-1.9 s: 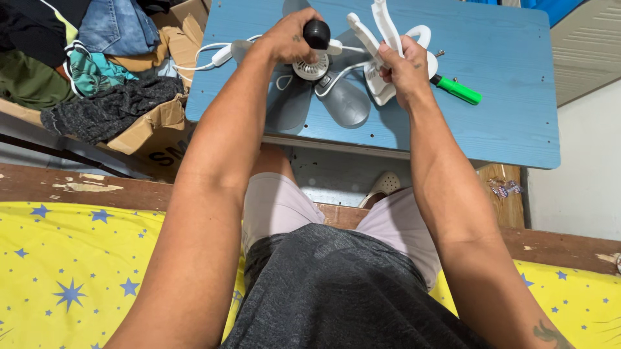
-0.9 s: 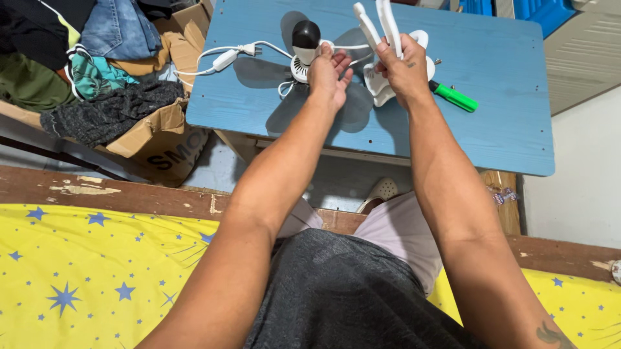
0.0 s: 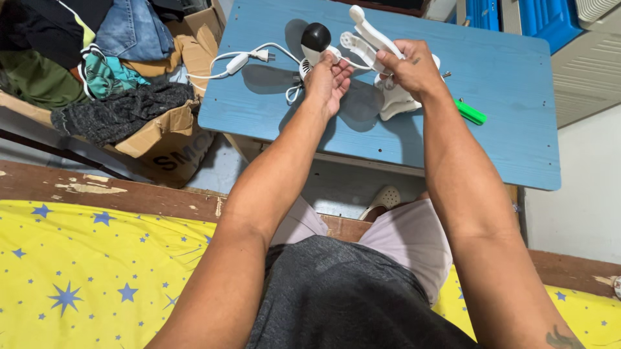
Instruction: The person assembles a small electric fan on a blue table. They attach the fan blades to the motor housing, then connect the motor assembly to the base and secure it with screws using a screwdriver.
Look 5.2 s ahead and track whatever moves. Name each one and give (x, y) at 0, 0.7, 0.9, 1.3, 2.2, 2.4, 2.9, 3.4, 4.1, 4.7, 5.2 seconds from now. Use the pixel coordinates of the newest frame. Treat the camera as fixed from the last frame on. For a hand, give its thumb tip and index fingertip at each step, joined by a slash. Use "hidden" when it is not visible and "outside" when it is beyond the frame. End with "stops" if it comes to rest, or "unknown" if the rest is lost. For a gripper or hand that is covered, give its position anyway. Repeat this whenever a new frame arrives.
small fan with grey blades and black-capped motor: (315, 56) (319, 57) (319, 55) (322, 47) (327, 37) (324, 37) (321, 42) (321, 47) (323, 53) (328, 54) (322, 56)
white curved plastic arm half: (361, 49) (359, 64) (358, 63) (365, 63) (367, 67) (371, 67) (358, 62) (355, 64) (359, 59) (359, 61) (349, 57)
white curved plastic arm half: (376, 36) (370, 51) (368, 51) (377, 44) (380, 51) (385, 49) (366, 52) (362, 57) (357, 65) (356, 68) (345, 61)
left hand: (330, 54)/(340, 59) (334, 57)/(342, 55) (335, 57)/(342, 54) (341, 48)/(346, 43) (351, 42)/(353, 37) (349, 39)/(353, 32) (344, 45)/(349, 36) (335, 49)/(349, 40) (335, 52)/(351, 45) (338, 53)/(364, 52) (346, 66)/(346, 77)
right hand: (378, 55)/(378, 61) (373, 66)/(375, 67) (371, 67)/(373, 71) (378, 61)/(376, 66) (379, 69)/(373, 71) (386, 69)/(384, 68) (369, 74)/(379, 50) (368, 82)/(378, 56) (367, 90)/(371, 61) (361, 86)/(366, 47) (351, 73)/(350, 56)

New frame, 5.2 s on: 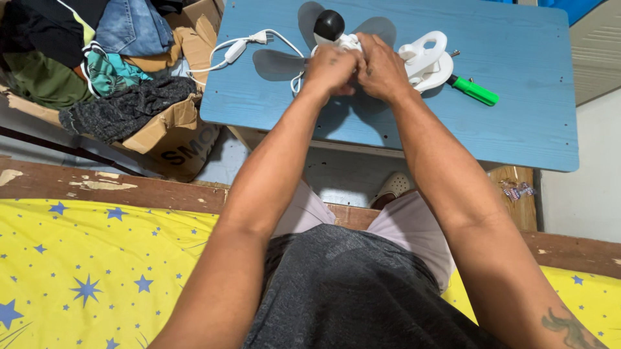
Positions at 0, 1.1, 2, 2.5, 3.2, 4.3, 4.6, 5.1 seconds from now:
small fan with grey blades and black-capped motor: (325, 41) (324, 66) (307, 65) (302, 59) (305, 65) (305, 59) (304, 57) (290, 61)
white curved plastic arm half: (353, 40) (351, 47) (353, 44) (349, 31) (354, 45) (352, 17) (355, 19) (340, 29)
white curved plastic arm half: (349, 45) (348, 52) (350, 51) (346, 40) (352, 51) (354, 25) (356, 26) (340, 38)
left hand: (351, 50)/(351, 61) (344, 64)/(341, 43) (322, 59)/(319, 41) (315, 51)/(311, 36) (319, 63)/(316, 44) (320, 48)/(321, 32) (315, 50)/(321, 31) (298, 49)/(309, 30)
right hand: (356, 57)/(355, 39) (352, 62)/(354, 38) (364, 65)/(376, 21) (373, 52)/(387, 17) (376, 64)/(380, 39) (355, 62)/(364, 39) (361, 39)/(364, 36) (379, 28)/(375, 37)

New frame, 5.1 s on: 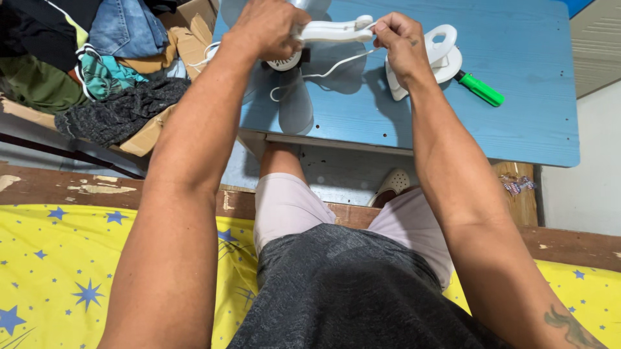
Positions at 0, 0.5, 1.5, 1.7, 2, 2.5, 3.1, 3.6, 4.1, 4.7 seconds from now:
small fan with grey blades and black-capped motor: (284, 60) (293, 67) (296, 62) (293, 59) (294, 60) (283, 55) (283, 55) (287, 53) (292, 45) (293, 40)
white curved plastic arm half: (336, 26) (348, 32) (344, 33) (341, 32) (343, 33) (334, 14) (341, 20) (337, 31) (343, 32) (355, 22)
white curved plastic arm half: (336, 35) (348, 41) (343, 40) (340, 38) (341, 39) (358, 15) (329, 79) (343, 74) (340, 73) (348, 60)
left hand: (294, 48)/(304, 27) (302, 52)/(314, 36) (318, 56)/(320, 41) (317, 53)/(320, 39) (314, 49)/(319, 39) (297, 6)/(300, 13) (308, 13)/(304, 23) (312, 44)/(318, 40) (316, 39)/(319, 26) (319, 29)/(322, 17)
right hand: (376, 23)/(371, 33) (381, 16)/(377, 24) (366, 59)/(365, 31) (366, 57)/(361, 33) (365, 56)/(359, 32) (372, 34)/(371, 29) (368, 14)/(359, 5) (367, 26)/(353, 19) (366, 30)/(358, 24) (366, 70)/(348, 49)

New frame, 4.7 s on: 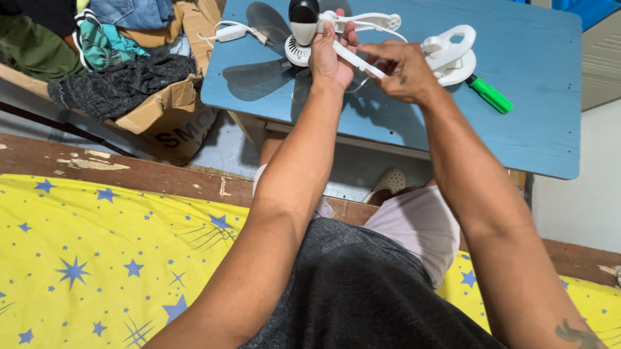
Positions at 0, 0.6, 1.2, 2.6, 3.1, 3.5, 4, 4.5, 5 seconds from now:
small fan with grey blades and black-capped motor: (303, 34) (306, 35) (306, 37) (304, 35) (304, 33) (294, 23) (281, 29) (283, 33) (286, 32)
white curved plastic arm half: (367, 21) (358, 26) (365, 24) (350, 26) (349, 28) (347, 30) (332, 38) (336, 40) (339, 37)
white curved plastic arm half: (357, 60) (383, 25) (351, 36) (347, 32) (346, 35) (347, 37) (329, 45) (333, 46) (336, 43)
left hand: (329, 25)/(333, 12) (330, 28)/(333, 18) (331, 33)/(335, 23) (327, 32)/(333, 19) (327, 31)/(333, 19) (310, 26)/(326, 15) (292, 34)/(311, 22) (301, 36)/(309, 21) (302, 34)/(317, 17)
right hand: (376, 74)/(361, 51) (386, 25)/(379, 23) (367, 40)/(359, 24) (365, 45)/(360, 27) (361, 52)/(361, 25) (361, 58)/(376, 19) (370, 53)/(374, 53) (353, 57)/(359, 53) (350, 57)/(355, 42)

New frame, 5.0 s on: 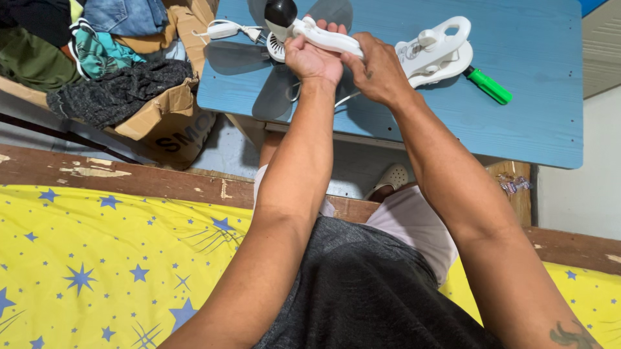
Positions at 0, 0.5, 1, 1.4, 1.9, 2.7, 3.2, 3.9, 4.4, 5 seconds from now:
small fan with grey blades and black-capped motor: (279, 33) (281, 33) (286, 32) (291, 34) (296, 28) (308, 24) (313, 22) (309, 25) (310, 23) (306, 20)
white curved plastic arm half: (334, 36) (332, 35) (339, 38) (346, 41) (366, 22) (345, 34) (358, 28) (354, 33) stops
white curved plastic arm half: (331, 43) (330, 41) (341, 30) (349, 35) (358, 39) (353, 23) (353, 45) stops
left hand: (297, 34)/(311, 16) (291, 25)/(313, 16) (309, 27)/(324, 11) (312, 24)/(325, 14) (314, 6)/(335, 9) (320, 27)/(331, 19) (327, 30)/(336, 18) (318, 25)/(338, 13) (319, 24)/(337, 14) (315, 22)/(330, 8)
right hand: (346, 56)/(350, 41) (346, 59)/(351, 23) (354, 38)/(359, 29) (368, 35)/(365, 45) (365, 45)/(366, 50) (352, 44)/(360, 36) (366, 40)/(360, 28) (361, 43)/(362, 36) (355, 72)/(360, 20) (385, 65)/(387, 51)

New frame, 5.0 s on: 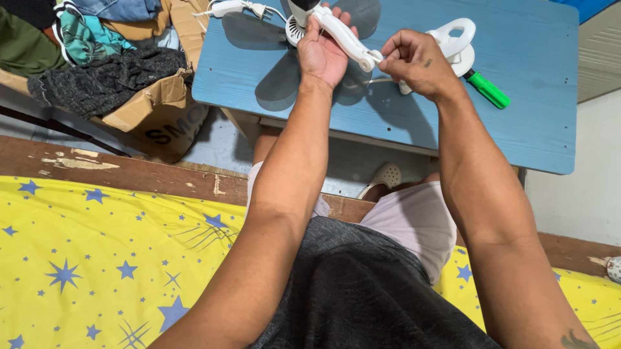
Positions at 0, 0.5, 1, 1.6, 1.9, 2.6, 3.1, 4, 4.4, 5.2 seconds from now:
left hand: (310, 18)/(326, 6) (313, 21)/(326, 6) (317, 13)/(327, 4) (309, 13)/(329, 3) (315, 13)/(328, 7) (309, 19)/(328, 8) (312, 22)/(335, 10) stops
right hand: (379, 65)/(382, 52) (362, 66)/(360, 49) (356, 68)/(359, 46) (365, 46)/(359, 48) (367, 48)/(359, 50) (353, 65)/(355, 51) (350, 55)/(361, 48) (348, 60)/(358, 36) (350, 59)/(362, 23) (347, 60)/(354, 38)

